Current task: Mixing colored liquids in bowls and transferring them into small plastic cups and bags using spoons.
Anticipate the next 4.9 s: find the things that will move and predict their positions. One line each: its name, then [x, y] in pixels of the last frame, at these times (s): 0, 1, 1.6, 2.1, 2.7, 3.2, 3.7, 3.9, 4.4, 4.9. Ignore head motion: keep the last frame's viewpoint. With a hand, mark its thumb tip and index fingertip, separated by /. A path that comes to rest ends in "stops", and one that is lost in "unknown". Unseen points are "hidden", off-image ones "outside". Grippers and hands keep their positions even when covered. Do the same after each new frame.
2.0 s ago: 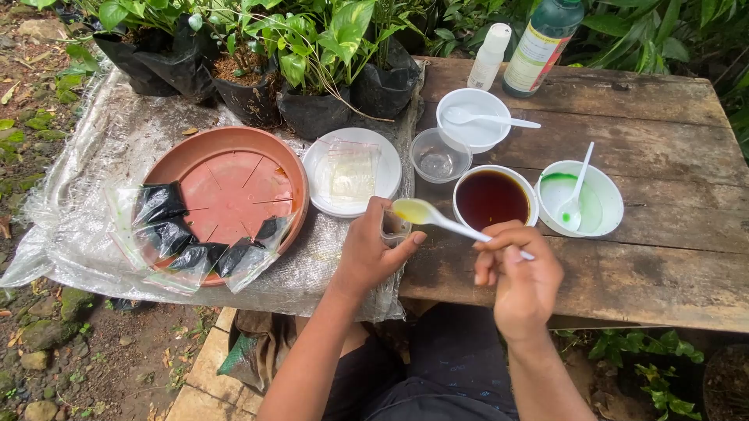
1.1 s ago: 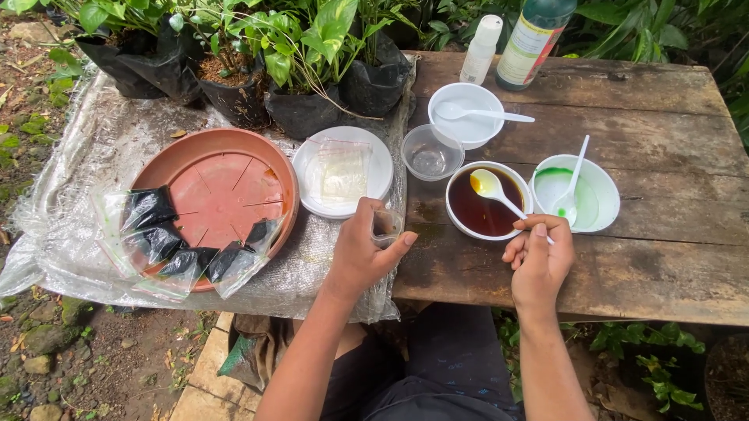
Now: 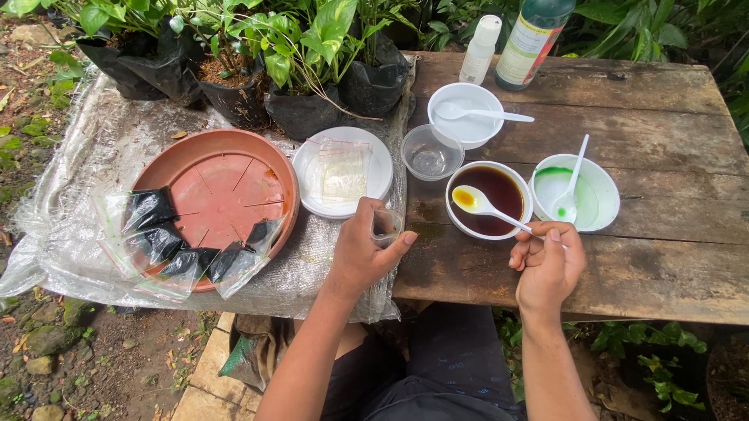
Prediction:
white plastic spoon with yellow stain: [501, 216] [431, 232] [499, 206] [514, 200] [500, 214] [500, 212] [500, 213] [501, 212] [497, 213] [451, 232]
right hand: [557, 231]/[536, 233] [485, 252]/[463, 258] [543, 233]/[529, 229] [523, 232]/[522, 234] [511, 227]/[519, 238] [509, 228]/[518, 239] [511, 227]/[520, 240] [510, 227]/[520, 240] [511, 230]/[520, 243] [465, 259]/[481, 271]

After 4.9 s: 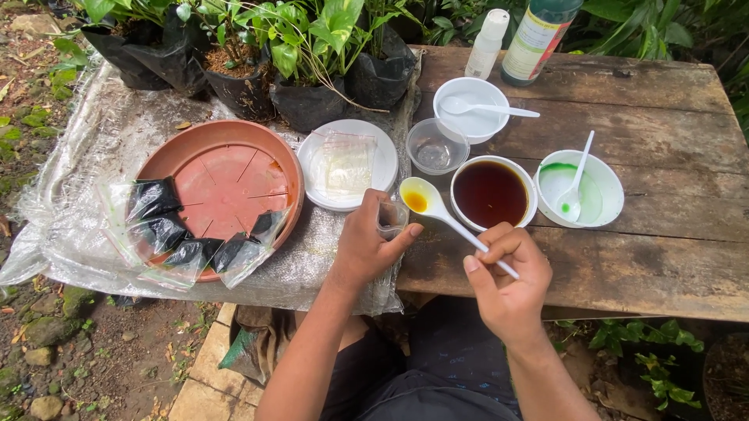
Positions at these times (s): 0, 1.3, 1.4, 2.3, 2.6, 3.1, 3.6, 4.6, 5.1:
white plastic spoon with yellow stain: [455, 226] [515, 198] [513, 199] [507, 203] [504, 204] [499, 207] [495, 211] [491, 215] [441, 235]
right hand: [469, 253]/[484, 265] [522, 215]/[531, 233] [519, 215]/[528, 234] [516, 215]/[523, 232] [513, 217]/[521, 233] [509, 218]/[518, 235] [506, 221]/[517, 238] [513, 230]/[521, 250] [456, 264]/[474, 276]

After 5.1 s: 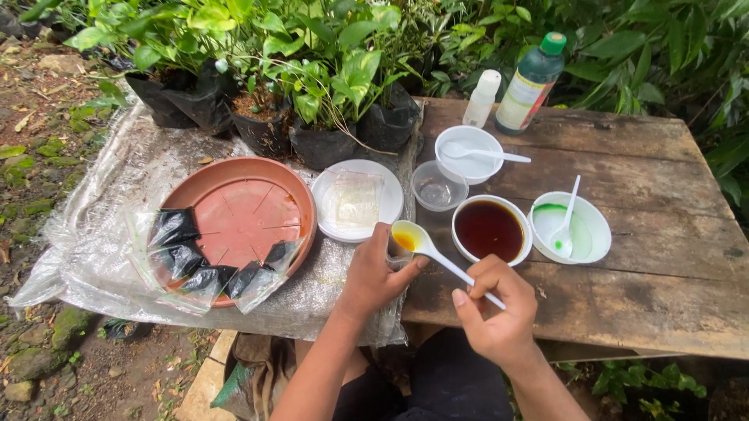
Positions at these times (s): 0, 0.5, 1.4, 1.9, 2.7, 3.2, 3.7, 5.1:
white plastic spoon with yellow stain: [445, 262] [428, 268] [508, 240] [503, 243] [498, 247] [497, 251] [498, 247] [520, 247]
right hand: [459, 289]/[476, 301] [450, 304]/[470, 318] [511, 258]/[520, 270] [509, 258]/[517, 272] [506, 260]/[515, 275] [508, 262]/[516, 277] [514, 263]/[523, 280] [532, 259]/[537, 275]

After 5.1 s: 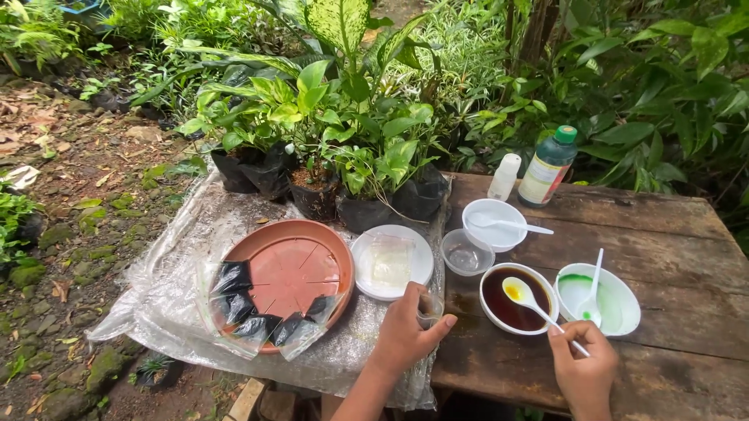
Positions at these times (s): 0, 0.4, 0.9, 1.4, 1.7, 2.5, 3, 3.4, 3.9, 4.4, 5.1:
white plastic spoon with yellow stain: [542, 315] [536, 314] [534, 313] [533, 313] [530, 312] [527, 316] [526, 315] [531, 313] [481, 313] [465, 323] [536, 316]
right hand: [555, 327]/[561, 344] [546, 327]/[553, 341] [542, 328]/[550, 340] [545, 325]/[556, 343] [542, 324]/[552, 342] [540, 324]/[552, 343] [541, 325]/[553, 344] [549, 325]/[562, 345] [497, 328]/[514, 349] [483, 346]/[495, 366] [554, 330]/[560, 334]

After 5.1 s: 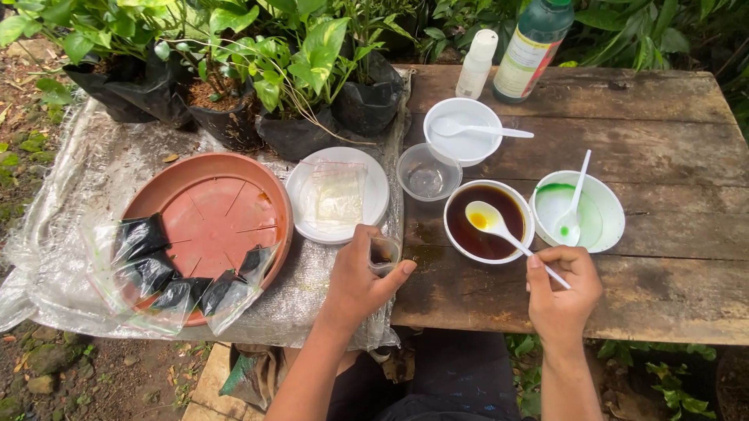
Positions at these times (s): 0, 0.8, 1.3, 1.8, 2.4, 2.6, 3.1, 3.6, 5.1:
white plastic spoon with yellow stain: [514, 241] [509, 245] [505, 249] [503, 251] [501, 252] [502, 252] [503, 253] [500, 256] [431, 276]
right hand: [533, 254]/[539, 258] [531, 257]/[535, 257] [528, 259]/[532, 260] [527, 259]/[530, 261] [526, 255]/[530, 258] [527, 257]/[530, 261] [526, 257]/[530, 259] [525, 259]/[530, 261] [457, 293]/[458, 300]

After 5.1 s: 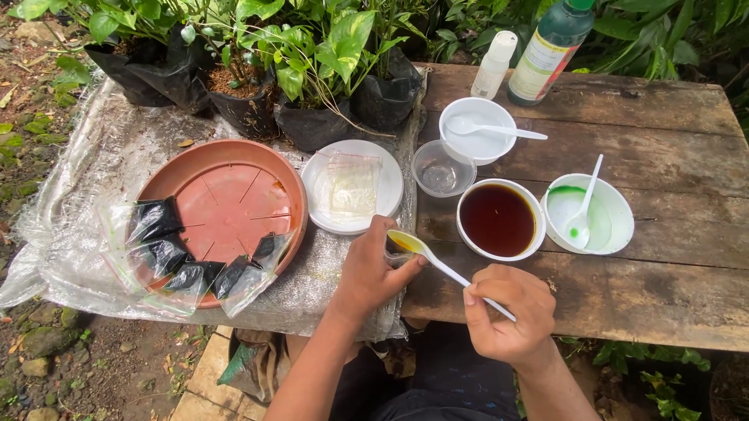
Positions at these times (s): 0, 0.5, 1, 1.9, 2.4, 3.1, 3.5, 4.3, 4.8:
white plastic spoon with yellow stain: [446, 269] [520, 231] [512, 234] [505, 238] [504, 239] [505, 240] [496, 246] [446, 260] [472, 246]
right hand: [472, 286]/[473, 293] [541, 244]/[544, 250] [534, 244]/[535, 244] [530, 244]/[536, 244] [528, 243]/[533, 245] [535, 244]/[538, 247] [525, 256]/[532, 260] [473, 278]/[476, 276] [503, 259]/[502, 256]

